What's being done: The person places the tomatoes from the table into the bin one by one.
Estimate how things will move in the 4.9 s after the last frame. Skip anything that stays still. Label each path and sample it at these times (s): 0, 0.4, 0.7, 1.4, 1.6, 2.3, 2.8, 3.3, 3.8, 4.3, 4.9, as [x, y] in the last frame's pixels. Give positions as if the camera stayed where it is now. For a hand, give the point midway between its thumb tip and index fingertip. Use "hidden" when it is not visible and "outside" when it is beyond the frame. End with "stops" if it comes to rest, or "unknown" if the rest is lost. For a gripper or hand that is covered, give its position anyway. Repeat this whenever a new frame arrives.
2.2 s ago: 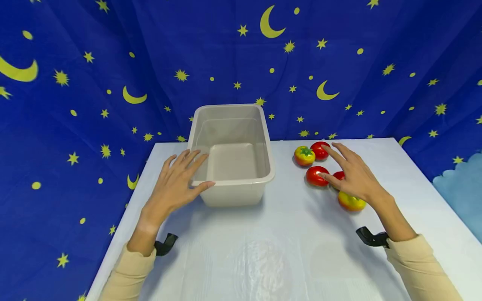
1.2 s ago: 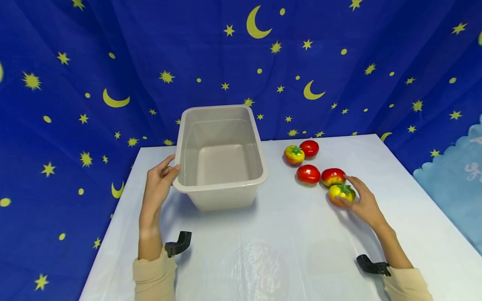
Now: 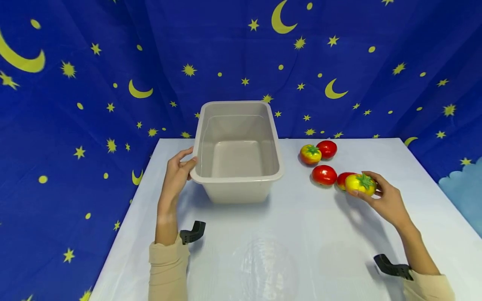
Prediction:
yellow tomato with green stem: [360, 186] [346, 159] [326, 140] [276, 133] [269, 135] [250, 176] stops
red tomato: [344, 181] [344, 181] [344, 181] [344, 181] [344, 181] [344, 181] [344, 181] [344, 181] [364, 190] [363, 190] [364, 185]
right hand: [358, 182] [342, 156] [321, 136] [270, 129] [262, 131] [262, 133] [321, 142] [347, 167] [347, 186] [348, 187] [349, 180]

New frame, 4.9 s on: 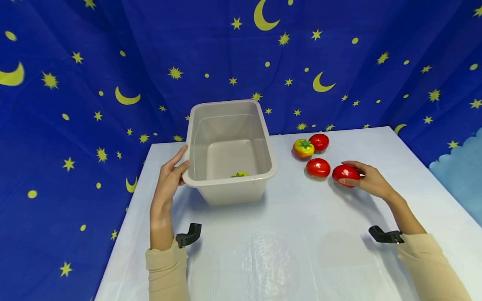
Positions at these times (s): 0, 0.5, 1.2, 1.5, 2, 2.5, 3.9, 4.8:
red tomato: [346, 176] [337, 166] [328, 160] [321, 158] [306, 154] [297, 140] [259, 135] [272, 151]
right hand: [341, 172] [333, 162] [324, 157] [319, 155] [305, 151] [297, 136] [246, 132] [244, 140]

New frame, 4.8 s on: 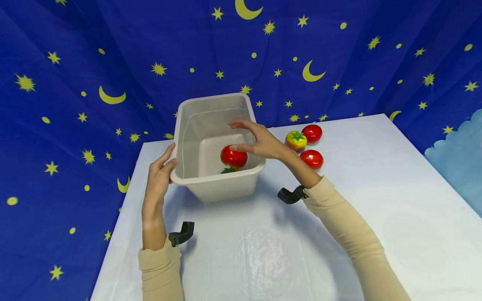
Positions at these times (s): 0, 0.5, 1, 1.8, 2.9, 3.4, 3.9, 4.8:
red tomato: [312, 160] [312, 160] [312, 160] [312, 160] [311, 160] [315, 151] [311, 143] [286, 138]
right hand: [230, 136] [281, 128] [312, 134] [313, 148] [314, 155] [318, 146] [315, 137] [290, 133]

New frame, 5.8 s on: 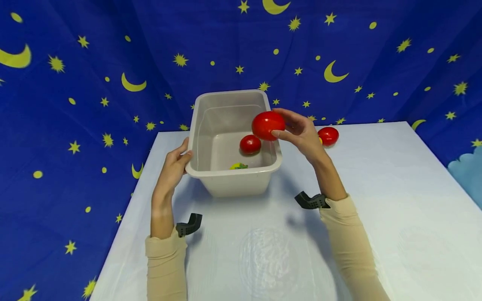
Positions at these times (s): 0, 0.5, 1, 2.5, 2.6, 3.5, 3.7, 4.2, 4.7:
red tomato: [268, 125] [253, 131] [252, 131] [253, 160] stops
yellow and red tomato: [311, 143] [311, 143] [311, 143] [311, 143] [311, 143] [309, 142] [308, 138] [300, 128] [298, 122]
right hand: [272, 121] [257, 126] [255, 126] [315, 135] [312, 138] [306, 143] [306, 139] [301, 126] [298, 120]

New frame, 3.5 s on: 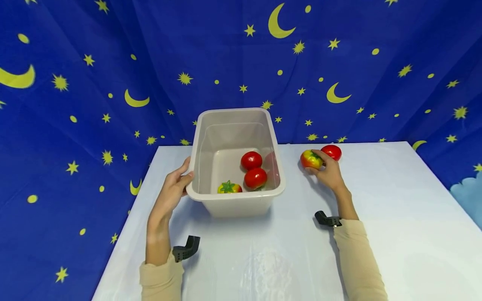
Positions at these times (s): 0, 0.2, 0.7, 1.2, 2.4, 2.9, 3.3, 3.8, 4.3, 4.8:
yellow and red tomato: [312, 160] [311, 156] [303, 147] [302, 142] [280, 129] [268, 128] [260, 133] [256, 133] [256, 135] [255, 145]
right hand: [308, 160] [309, 156] [304, 144] [301, 138] [280, 126] [269, 125] [261, 130] [256, 131] [256, 133] [256, 135]

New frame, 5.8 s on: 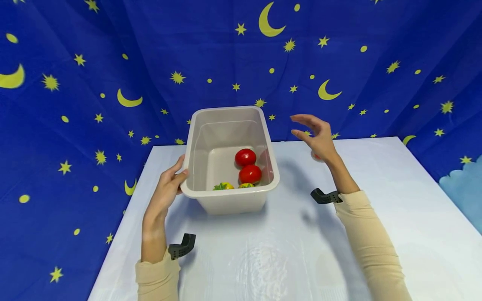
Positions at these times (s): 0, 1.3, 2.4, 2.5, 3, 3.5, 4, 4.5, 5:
red tomato: [317, 156] [317, 156] [321, 149] [321, 149] [321, 149] [321, 148] [322, 148] [321, 143] [311, 136]
right hand: [292, 125] [314, 131] [322, 143] [322, 144] [325, 147] [324, 150] [326, 148] [326, 143] [316, 135]

